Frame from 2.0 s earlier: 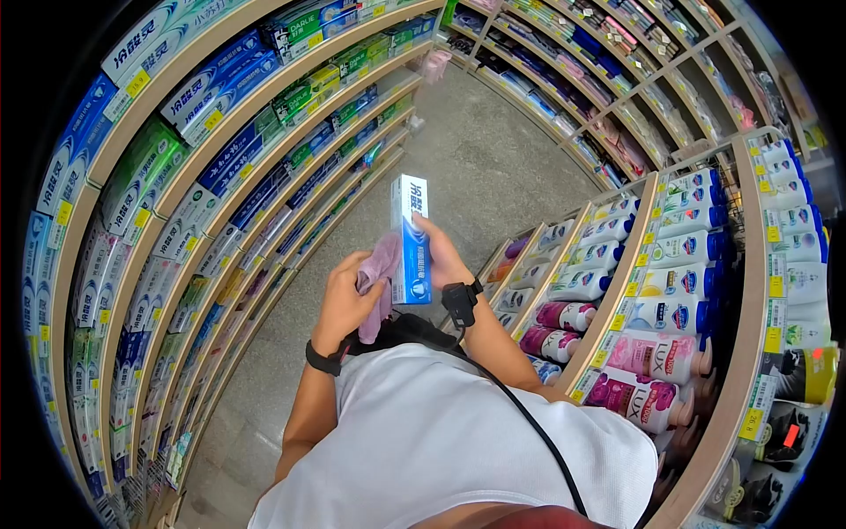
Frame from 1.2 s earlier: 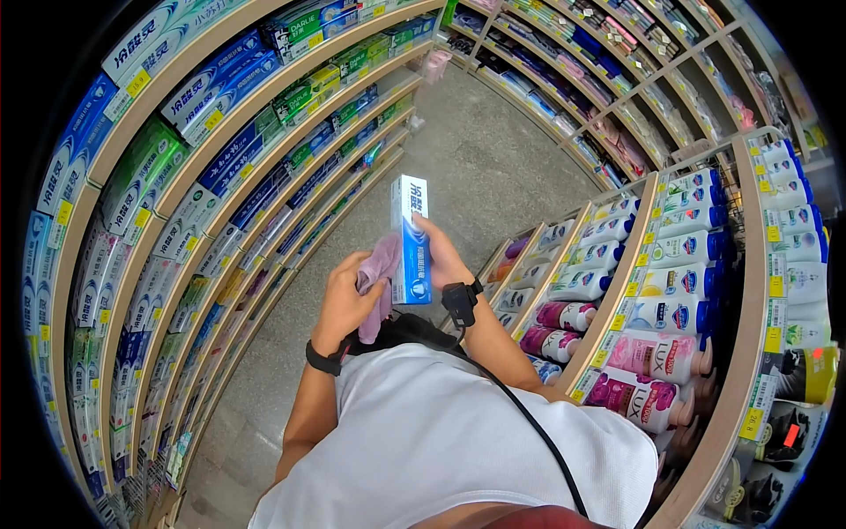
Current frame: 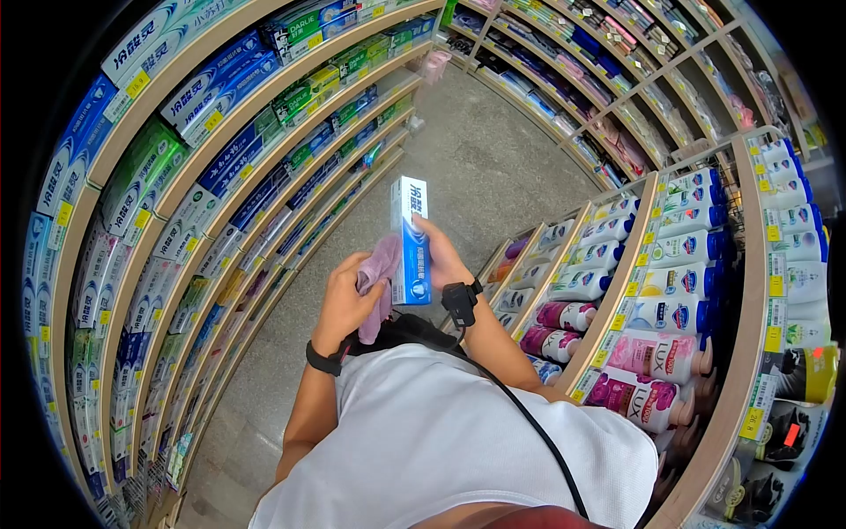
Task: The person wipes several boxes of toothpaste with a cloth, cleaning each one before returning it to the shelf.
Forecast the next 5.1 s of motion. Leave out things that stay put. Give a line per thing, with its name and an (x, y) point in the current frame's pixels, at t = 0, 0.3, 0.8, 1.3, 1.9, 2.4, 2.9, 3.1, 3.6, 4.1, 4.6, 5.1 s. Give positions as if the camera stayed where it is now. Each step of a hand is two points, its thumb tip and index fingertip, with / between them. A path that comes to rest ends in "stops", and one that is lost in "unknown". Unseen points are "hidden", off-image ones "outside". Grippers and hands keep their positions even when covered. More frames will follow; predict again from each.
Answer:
purple cloth: (378, 280) (378, 280) (378, 280) (378, 280) (370, 277) (383, 269) (388, 263) (379, 247) (371, 225) (358, 206) (380, 218) (411, 278)
blue and white toothpaste box: (412, 241) (413, 241) (412, 241) (412, 241) (402, 240) (408, 235) (393, 244) (389, 247) (385, 250) (382, 250) (393, 243) (416, 224)
left hand: (382, 279)/(376, 259) (382, 279)/(376, 259) (382, 279)/(375, 260) (383, 278)/(375, 259) (374, 273)/(371, 261) (377, 288)/(384, 260) (379, 279)/(390, 251) (374, 263)/(383, 236) (366, 238)/(371, 213) (356, 216)/(358, 191) (379, 231)/(381, 207) (404, 298)/(415, 271)
right hand: (415, 211)/(400, 217) (414, 211)/(400, 218) (415, 211)/(401, 218) (416, 211)/(402, 217) (421, 206)/(397, 212) (428, 202)/(405, 206) (415, 207)/(384, 215) (411, 208)/(375, 216) (399, 216)/(378, 216) (390, 228)/(378, 220) (403, 222)/(391, 212) (430, 206)/(420, 196)

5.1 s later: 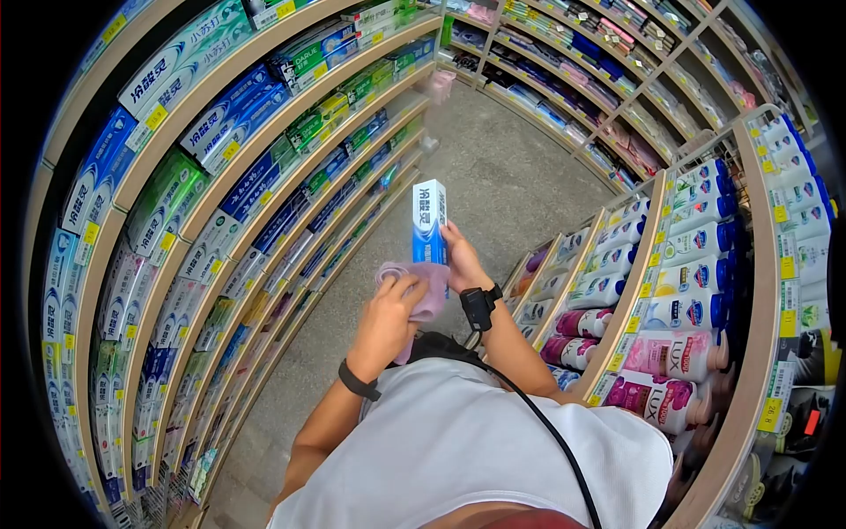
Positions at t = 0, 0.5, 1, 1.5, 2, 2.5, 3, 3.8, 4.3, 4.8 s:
purple cloth: (423, 291) (428, 300) (427, 295) (391, 251) (390, 239) (423, 287) (410, 288) (413, 288) (381, 246) (390, 256)
blue and white toothpaste box: (428, 241) (435, 238) (432, 238) (404, 258) (408, 258) (435, 236) (433, 239) (433, 242) (399, 266) (408, 260)
left hand: (417, 310)/(427, 284) (426, 327)/(432, 294) (417, 320)/(429, 289) (388, 267)/(391, 240) (387, 255)/(389, 230) (417, 307)/(426, 281) (404, 301)/(411, 273) (403, 311)/(413, 283) (373, 260)/(377, 232) (382, 271)/(385, 245)
right hand: (441, 222)/(431, 214) (449, 218)/(437, 209) (446, 219)/(435, 211) (412, 237)/(400, 227) (415, 239)/(403, 229) (448, 219)/(435, 213) (441, 216)/(420, 223) (447, 217)/(426, 221) (406, 237)/(385, 251) (414, 234)/(393, 249)

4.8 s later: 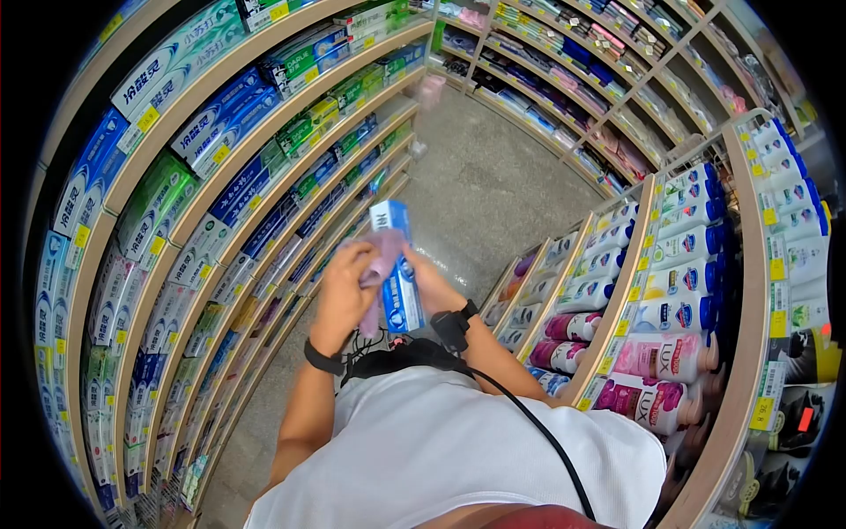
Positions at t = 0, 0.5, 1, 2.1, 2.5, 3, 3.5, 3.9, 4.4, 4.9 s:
purple cloth: (379, 262) (408, 300) (404, 297) (346, 246) (349, 243) (380, 255) (408, 294) (396, 285) (410, 289) (365, 260)
blue and white toothpaste box: (397, 266) (435, 242) (418, 247) (391, 277) (394, 276) (407, 264) (441, 240) (440, 233) (434, 235) (391, 270)
left hand: (372, 277)/(375, 251) (401, 318)/(413, 292) (396, 312)/(408, 286) (337, 255)/(341, 228) (341, 253)/(344, 227) (374, 270)/(377, 243) (398, 305)/(409, 281) (393, 297)/(395, 271) (398, 307)/(413, 279) (358, 277)/(362, 249)
right hand: (403, 240)/(382, 254) (449, 215)/(426, 219) (430, 221)/(408, 229) (390, 256)/(376, 267) (390, 255)/(377, 263) (406, 239)/(397, 239) (455, 212)/(428, 220) (461, 208)/(436, 209) (449, 211)/(424, 213) (398, 244)/(381, 247)

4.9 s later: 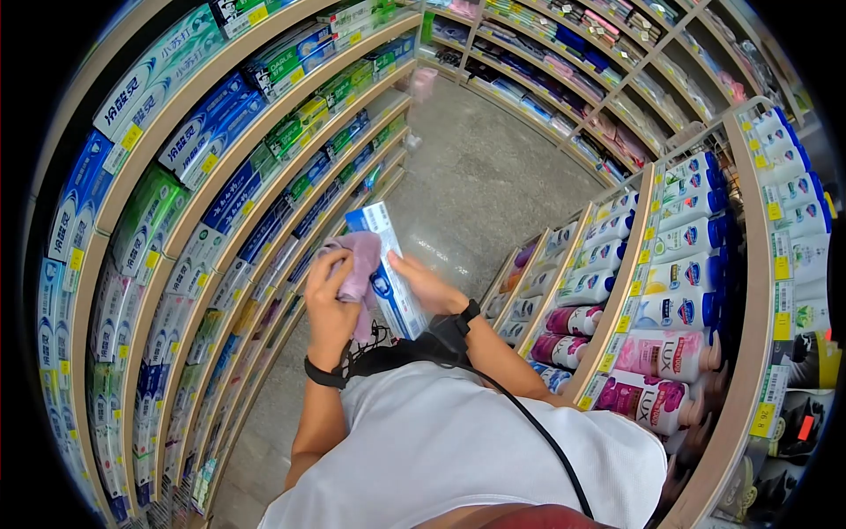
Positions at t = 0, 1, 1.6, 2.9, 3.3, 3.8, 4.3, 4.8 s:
purple cloth: (358, 266) (413, 299) (359, 262) (331, 238) (316, 219) (282, 252) (267, 257) (272, 257)
blue and white toothpaste box: (386, 272) (446, 225) (396, 269) (371, 134) (232, 127) (202, 131) stops
left hand: (352, 283)/(354, 255) (397, 321)/(413, 296) (347, 292)/(356, 259) (326, 236)/(325, 218) (314, 218)/(304, 203) (279, 254)/(268, 242) (262, 261)/(255, 247) (269, 255)/(262, 252)
right hand: (391, 247)/(375, 250) (460, 204)/(434, 209) (404, 239)/(382, 249) (357, 154)/(369, 127) (238, 150)/(207, 126) (208, 146)/(179, 133) (200, 145)/(182, 130) (193, 153)/(187, 130)

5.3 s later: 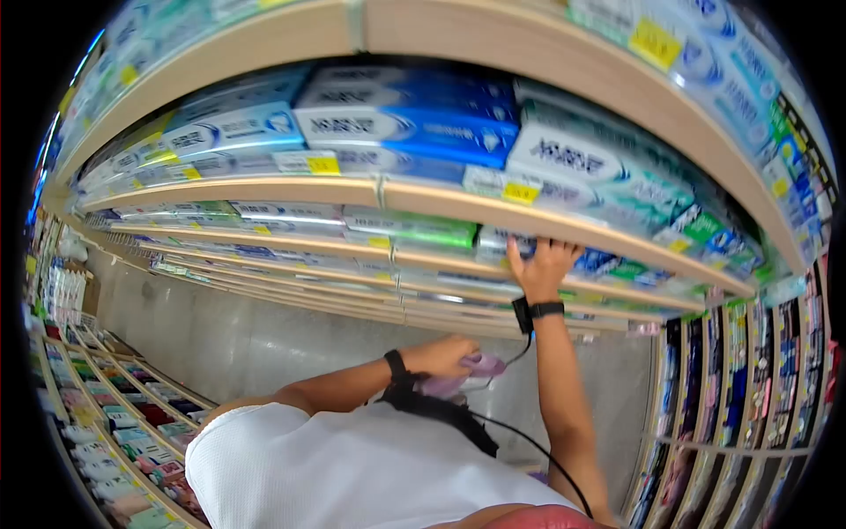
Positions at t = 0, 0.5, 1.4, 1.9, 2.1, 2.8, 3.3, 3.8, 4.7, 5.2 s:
purple cloth: (469, 370) (506, 374) (506, 368) (430, 350) (420, 358) (414, 348) (364, 370) (403, 334) (417, 323) (428, 325)
left hand: (468, 367)/(468, 353) (504, 372)/(513, 362) (501, 370)/(509, 358) (427, 348)/(426, 341) (414, 353)/(414, 348) (411, 344)/(418, 323) (367, 364)/(368, 350) (406, 330)/(412, 292) (421, 323)/(419, 287) (433, 326)/(431, 291)
right hand: (509, 235)/(537, 215) (507, 232)/(535, 209) (513, 237)/(539, 216) (514, 237)/(541, 210) (515, 238)/(541, 211) (509, 230)/(535, 208) (528, 261)/(556, 235) (487, 327)/(490, 324) (489, 303)/(498, 299) (488, 306)/(497, 299)

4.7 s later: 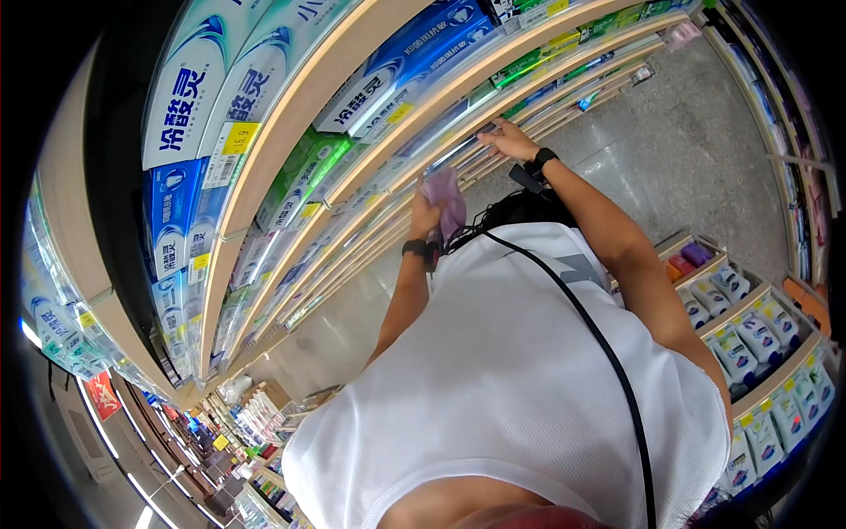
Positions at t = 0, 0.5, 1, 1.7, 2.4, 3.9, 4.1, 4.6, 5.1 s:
purple cloth: (446, 198) (446, 198) (443, 200) (446, 208) (447, 206) (474, 244) (477, 249) (510, 282) (500, 256)
dark blue toothpaste box: (459, 149) (456, 152) (458, 152) (459, 151) (462, 157) (495, 203) (502, 215) (546, 252) (600, 255)
left hand: (447, 196)/(420, 169) (448, 196)/(423, 168) (443, 198)/(417, 168) (445, 204)/(425, 173) (445, 203)/(428, 179) (473, 234)/(455, 197) (474, 239)/(455, 200) (507, 267)/(488, 229) (501, 261)/(484, 244)
right hand: (476, 131)/(492, 115) (476, 136)/(489, 117) (477, 140)/(495, 118) (479, 137)/(496, 118) (482, 129)/(502, 129) (538, 208)/(524, 182) (542, 226)/(530, 198) (587, 260)/(567, 235) (620, 284)/(602, 238)

